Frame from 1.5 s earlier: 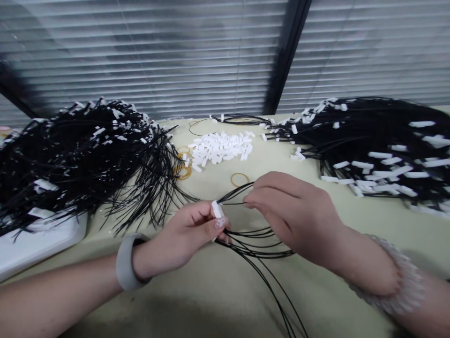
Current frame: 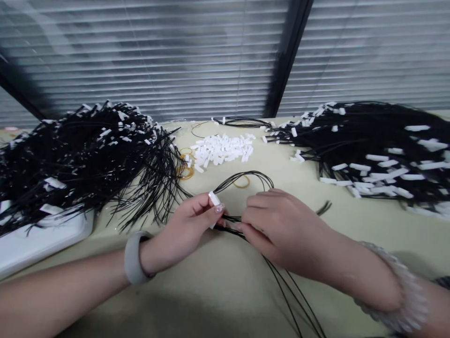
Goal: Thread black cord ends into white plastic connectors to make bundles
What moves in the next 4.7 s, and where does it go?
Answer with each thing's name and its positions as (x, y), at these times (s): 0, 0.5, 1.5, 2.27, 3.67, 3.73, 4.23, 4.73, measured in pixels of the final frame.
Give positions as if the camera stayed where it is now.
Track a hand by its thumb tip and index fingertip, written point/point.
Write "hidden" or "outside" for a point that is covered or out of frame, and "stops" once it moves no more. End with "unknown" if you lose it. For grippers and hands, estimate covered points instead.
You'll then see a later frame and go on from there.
black cord bundle with white connectors: (236, 211) (238, 208) (239, 220) (241, 229) (244, 195) (243, 195) (244, 197) (240, 189)
left hand: (224, 208)/(223, 218) (220, 203)/(222, 211) (229, 217)/(226, 227) (232, 226)/(225, 240) (215, 205)/(219, 213) (215, 204)/(220, 212) (217, 204)/(220, 212) (213, 199)/(217, 207)
right hand: (238, 225)/(249, 236) (290, 167)/(283, 163) (250, 201)/(254, 216) (240, 211)/(242, 225) (238, 224)/(239, 237) (238, 222)/(238, 235) (238, 229)/(252, 240) (255, 200)/(253, 209)

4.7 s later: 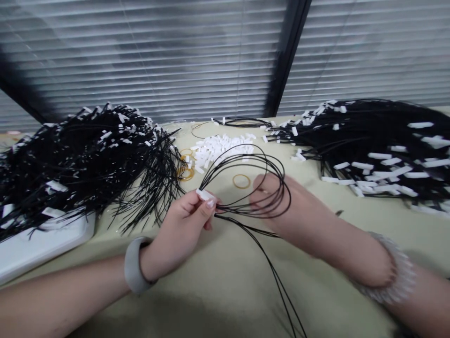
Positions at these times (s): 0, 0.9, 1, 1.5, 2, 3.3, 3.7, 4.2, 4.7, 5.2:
black cord bundle with white connectors: (240, 190) (246, 216) (247, 217) (245, 219) (245, 232) (239, 196) (240, 198) (242, 198) (237, 191) (246, 198)
left hand: (213, 200)/(218, 209) (229, 216)/(227, 226) (229, 217)/(229, 225) (230, 221)/(228, 228) (235, 228)/(231, 242) (215, 201)/(218, 207) (219, 205)/(220, 214) (221, 206)/(221, 215) (215, 199)/(218, 208) (216, 203)/(221, 212)
right hand: (256, 201)/(254, 209) (263, 206)/(252, 209) (265, 206)/(258, 215) (265, 211)/(255, 225) (253, 224)/(250, 233) (243, 226)/(246, 234) (244, 214)/(254, 238) (253, 216)/(263, 234) (278, 199)/(279, 210) unknown

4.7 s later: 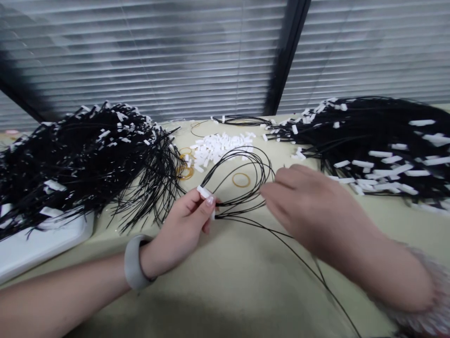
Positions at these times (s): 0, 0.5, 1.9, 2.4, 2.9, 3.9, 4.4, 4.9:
black cord bundle with white connectors: (236, 190) (245, 197) (244, 210) (243, 215) (241, 218) (242, 221) (246, 200) (233, 186)
left hand: (214, 198)/(218, 207) (215, 202)/(220, 211) (225, 219)/(226, 230) (226, 223)/(225, 235) (225, 226)/(220, 238) (229, 227)/(225, 241) (216, 203)/(219, 212) (210, 194)/(212, 200)

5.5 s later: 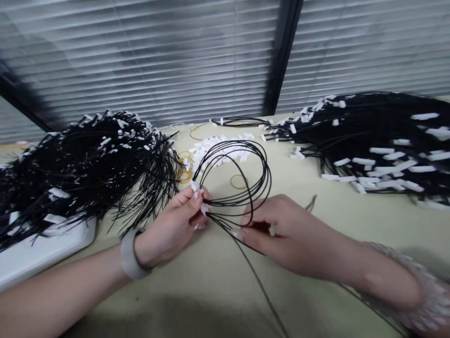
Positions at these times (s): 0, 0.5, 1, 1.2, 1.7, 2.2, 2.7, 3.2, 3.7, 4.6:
black cord bundle with white connectors: (229, 186) (228, 187) (221, 185) (219, 183) (224, 191) (237, 208) (242, 219) (240, 220) (240, 220) (243, 226)
left hand: (207, 194)/(207, 200) (207, 195)/(205, 200) (204, 191)/(201, 198) (206, 192)/(201, 200) (208, 194)/(204, 200) (219, 203)/(219, 210) (220, 212)/(218, 218) (219, 213)/(219, 223) (220, 215)/(220, 224) (223, 218)/(227, 230)
right hand: (240, 230)/(250, 244) (234, 239)/(256, 259) (233, 239)/(246, 248) (248, 228)/(262, 243) (282, 192)/(267, 184) (255, 193)/(236, 179) (256, 199)/(253, 210) (254, 202)/(250, 212) (256, 205)/(254, 216) (253, 209)/(247, 218)

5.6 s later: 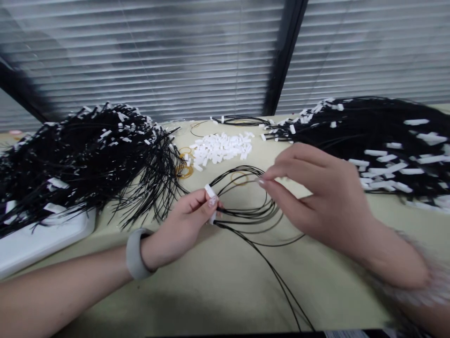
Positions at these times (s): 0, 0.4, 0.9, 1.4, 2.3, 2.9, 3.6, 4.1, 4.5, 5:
black cord bundle with white connectors: (243, 205) (236, 193) (233, 187) (239, 202) (242, 208) (242, 212) (227, 181) (217, 169) (234, 192) (239, 210)
left hand: (219, 201)/(221, 209) (214, 194)/(216, 200) (211, 189)/(214, 198) (216, 199)/(221, 208) (222, 210)/(225, 219) (224, 210)/(224, 223) (201, 184)/(204, 189) (197, 181)/(196, 189) (209, 187)/(211, 195) (220, 202)/(223, 212)
right hand: (265, 188)/(261, 193) (250, 233)/(273, 245) (315, 157)/(301, 135) (250, 198)/(246, 206) (249, 196)/(256, 211) (238, 205)/(240, 217) (267, 209)/(264, 211) (371, 121)/(393, 61) (266, 189)/(259, 194) (250, 202)/(246, 213)

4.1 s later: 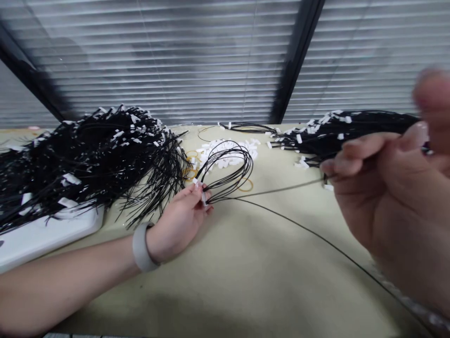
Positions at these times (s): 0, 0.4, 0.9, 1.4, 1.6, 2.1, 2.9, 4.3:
black cord bundle with white connectors: (225, 175) (241, 198) (245, 216) (246, 221) (246, 222) (235, 197) (232, 190) (245, 225)
left hand: (204, 185)/(203, 192) (216, 191)/(217, 199) (225, 207)/(228, 217) (228, 212)/(230, 226) (230, 213)/(231, 226) (218, 195)/(218, 207) (213, 190)/(216, 200) (226, 219)/(225, 234)
right hand: (379, 138)/(401, 85) (273, 197)/(267, 201) (256, 208)/(251, 219) (254, 211)/(251, 221) (252, 217)/(250, 225) (255, 233)/(231, 237) (311, 179)/(280, 182) (246, 211)/(251, 228)

